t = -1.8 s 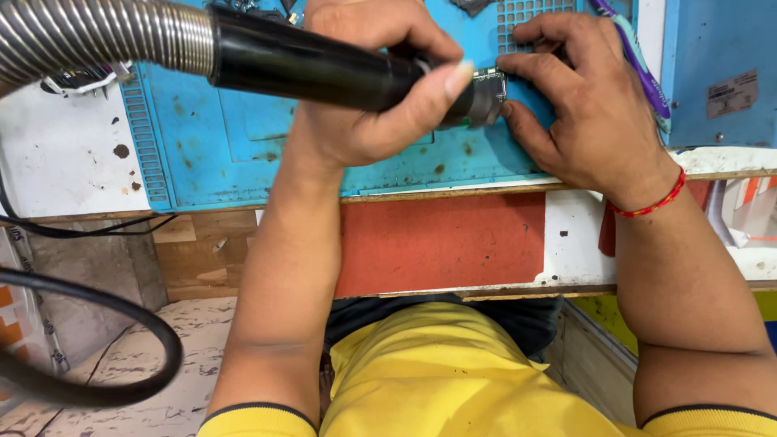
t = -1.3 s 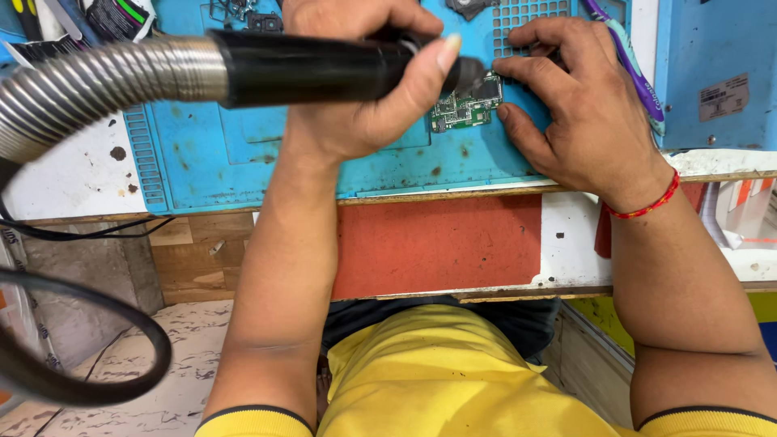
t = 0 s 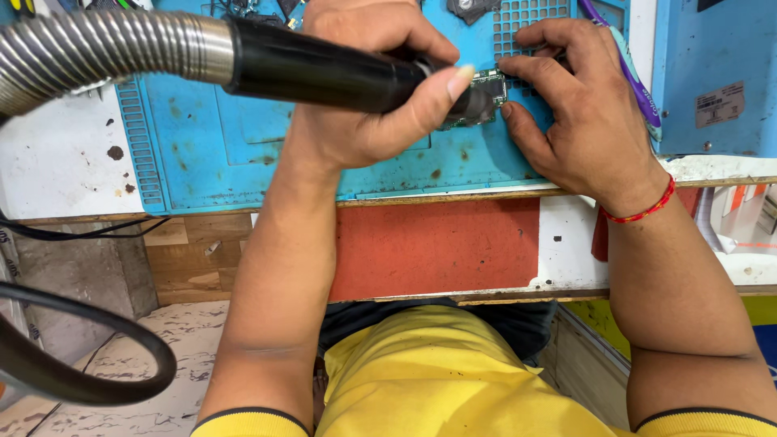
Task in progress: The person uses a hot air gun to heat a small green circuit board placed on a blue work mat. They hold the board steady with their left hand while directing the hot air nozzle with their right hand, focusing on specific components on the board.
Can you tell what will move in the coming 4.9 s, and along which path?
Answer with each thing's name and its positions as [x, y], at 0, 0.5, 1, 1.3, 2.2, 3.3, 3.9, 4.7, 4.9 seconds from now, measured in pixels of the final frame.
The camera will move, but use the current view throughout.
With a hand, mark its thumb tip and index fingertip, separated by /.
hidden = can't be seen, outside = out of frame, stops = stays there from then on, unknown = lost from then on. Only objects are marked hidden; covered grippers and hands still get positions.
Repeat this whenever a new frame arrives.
black hot air gun with hose: [338, 76] [327, 65] [329, 184] [308, 168] [316, 180] [303, 167] [291, 135] [318, 139] [332, 145]
small green circuit board: [478, 96] [470, 102] [467, 108] [468, 109] [470, 110] [468, 104] [467, 108] [472, 108] [473, 105]
left hand: [460, 60]/[441, 50] [435, 32]/[420, 38] [387, 154]/[381, 127] [374, 143]/[369, 119] [385, 146]/[373, 118] [376, 145]/[354, 113] [366, 80]/[361, 87] [400, 105]/[385, 97] [414, 113]/[394, 102]
right hand: [509, 108]/[508, 68] [512, 112]/[508, 71] [509, 112]/[504, 81] [512, 115]/[507, 86] [507, 115]/[502, 76] [512, 111]/[509, 74] [509, 110]/[500, 69] [509, 114]/[503, 76] [516, 113]/[504, 78]

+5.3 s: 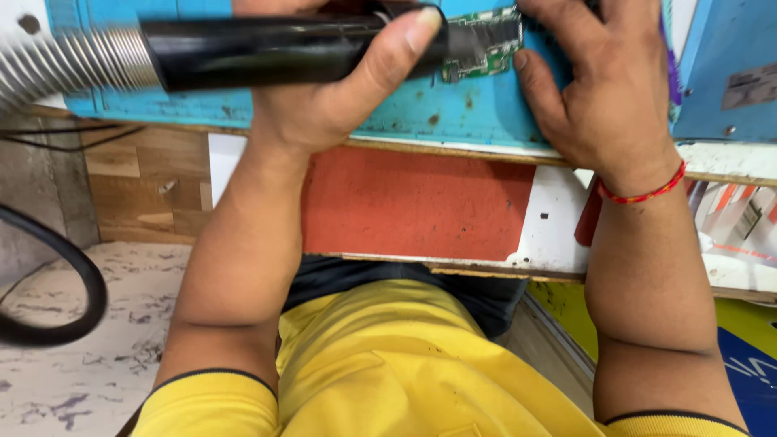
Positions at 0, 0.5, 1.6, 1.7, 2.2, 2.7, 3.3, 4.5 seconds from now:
black hot air gun with hose: [306, 50] [309, 46] [308, 51] [312, 35] [326, 55] [322, 51] [318, 53] [323, 57]
left hand: [426, 31]/[405, 27] [421, 28]/[418, 32] [422, 20]/[410, 23] [422, 22]/[415, 17] [434, 42]/[424, 28] [433, 37]/[421, 34] [425, 26]/[423, 18] [441, 33]/[421, 23]

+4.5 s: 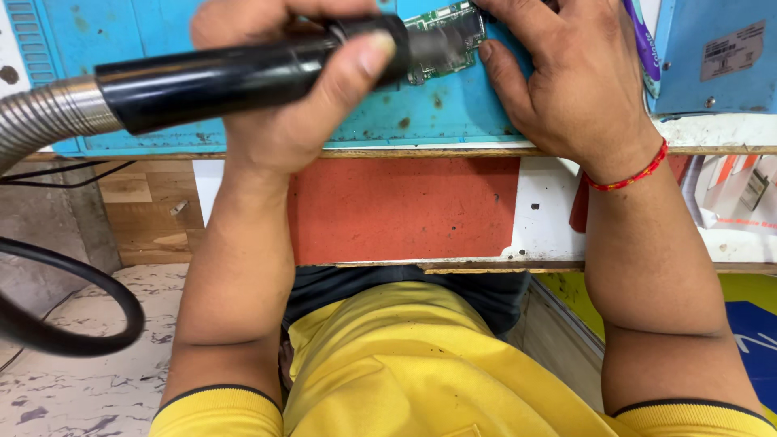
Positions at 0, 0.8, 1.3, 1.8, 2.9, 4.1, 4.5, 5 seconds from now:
black hot air gun with hose: [267, 75] [267, 80] [295, 90] [296, 81] [295, 69] [286, 91] [292, 89] [285, 86]
small green circuit board: [444, 42] [449, 41] [452, 37] [448, 49] [452, 46] [460, 36] [460, 33] [464, 29]
left hand: [380, 38]/[363, 29] [368, 31]/[345, 7] [389, 51]/[364, 16] [399, 56]/[369, 15] [399, 53]/[372, 16] [378, 41]/[357, 19] [386, 47]/[367, 19] [384, 59]/[366, 32]
right hand: [505, 58]/[487, 11] [497, 56]/[491, 6] [494, 60]/[499, 4] [493, 59]/[494, 8] [502, 52]/[499, 7] [504, 52]/[501, 7] [509, 48]/[504, 1] [514, 45]/outside

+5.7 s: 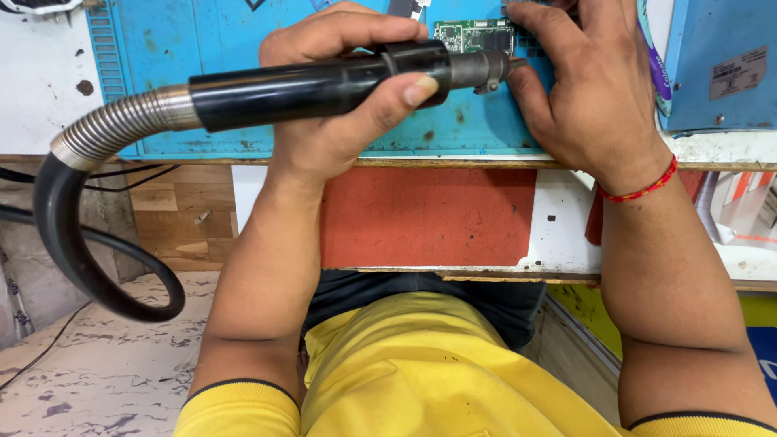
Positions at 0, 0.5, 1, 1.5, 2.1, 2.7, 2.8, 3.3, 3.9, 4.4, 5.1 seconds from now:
black hot air gun with hose: [338, 87] [321, 72] [329, 87] [321, 78] [332, 83] [328, 86] [329, 73] [326, 83] [313, 78] [317, 77] [321, 77]
small green circuit board: [474, 46] [472, 56] [472, 48] [472, 59] [477, 51] [480, 43] [482, 43] [486, 37] [487, 38] [487, 39] [482, 44]
left hand: [424, 75]/[405, 25] [414, 58]/[392, 22] [420, 67]/[401, 30] [424, 66]/[403, 32] [422, 59]/[402, 21] [420, 54]/[398, 21] [419, 55]/[398, 23] [420, 60]/[399, 27] [406, 47]/[390, 27] [401, 43]/[387, 24] [410, 53]/[390, 25]
right hand: [519, 70]/[521, 21] [524, 68]/[519, 28] [526, 71]/[517, 28] [529, 69]/[518, 30] [531, 65]/[521, 23] [534, 60]/[528, 15] [536, 60]/[528, 13] [543, 60]/[530, 14] [518, 77]/[520, 13] stops

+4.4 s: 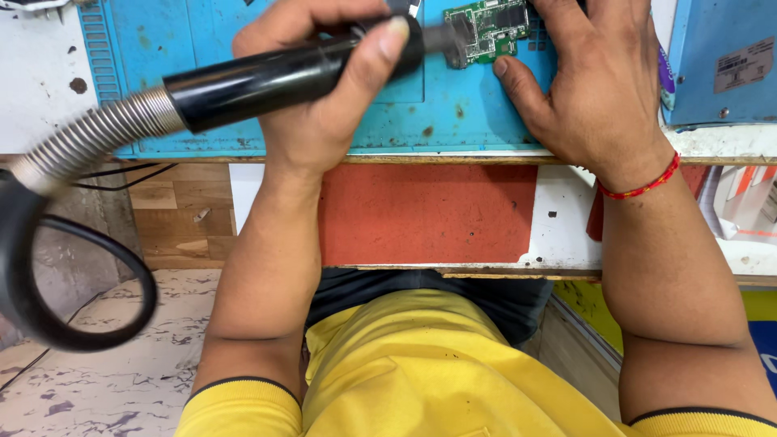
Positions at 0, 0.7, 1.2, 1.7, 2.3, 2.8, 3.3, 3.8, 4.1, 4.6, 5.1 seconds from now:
black hot air gun with hose: [310, 72] [314, 72] [311, 79] [325, 79] [335, 95] [320, 69] [321, 67] [327, 78] [328, 82] [320, 67] [311, 64]
small green circuit board: [486, 32] [481, 37] [474, 33] [470, 52] [469, 47] [468, 50] [470, 50] [474, 39] [472, 41] [471, 51] [471, 29]
left hand: [396, 35]/[382, 16] [405, 46]/[385, 17] [416, 49]/[392, 25] [415, 49]/[392, 20] [424, 66]/[402, 28] [418, 55]/[396, 22] [415, 49]/[396, 28] [422, 48]/[405, 18] [420, 49]/[403, 23] [414, 36]/[396, 8] [416, 40]/[401, 20]
right hand: [518, 70]/outside [518, 73]/[528, 14] [522, 76]/[524, 18] [512, 80]/[520, 24] [523, 59]/[515, 17] [525, 61]/[517, 16] [521, 63]/[515, 20] [534, 62]/[527, 23] stops

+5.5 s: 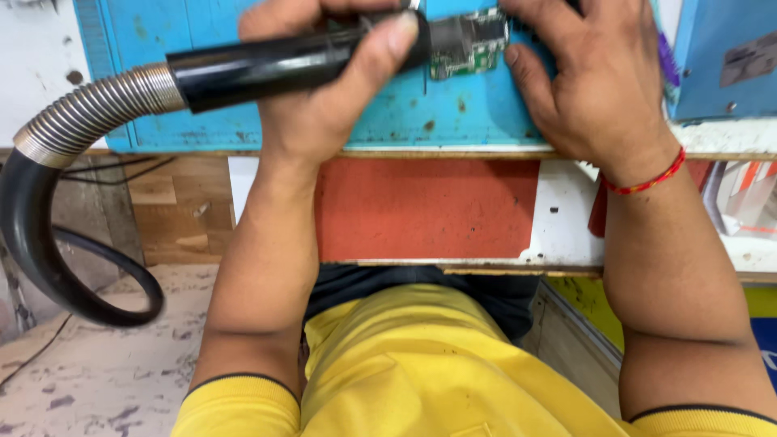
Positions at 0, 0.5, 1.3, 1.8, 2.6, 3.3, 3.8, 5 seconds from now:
black hot air gun with hose: [313, 59] [330, 84] [319, 68] [331, 84] [323, 73] [332, 86] [323, 70] [336, 88]
left hand: [409, 44]/[396, 23] [423, 59]/[405, 27] [420, 51]/[404, 28] [420, 56]/[402, 31] [422, 50]/[403, 29] [425, 62]/[404, 32] [420, 56]/[403, 24] [419, 57]/[402, 28]

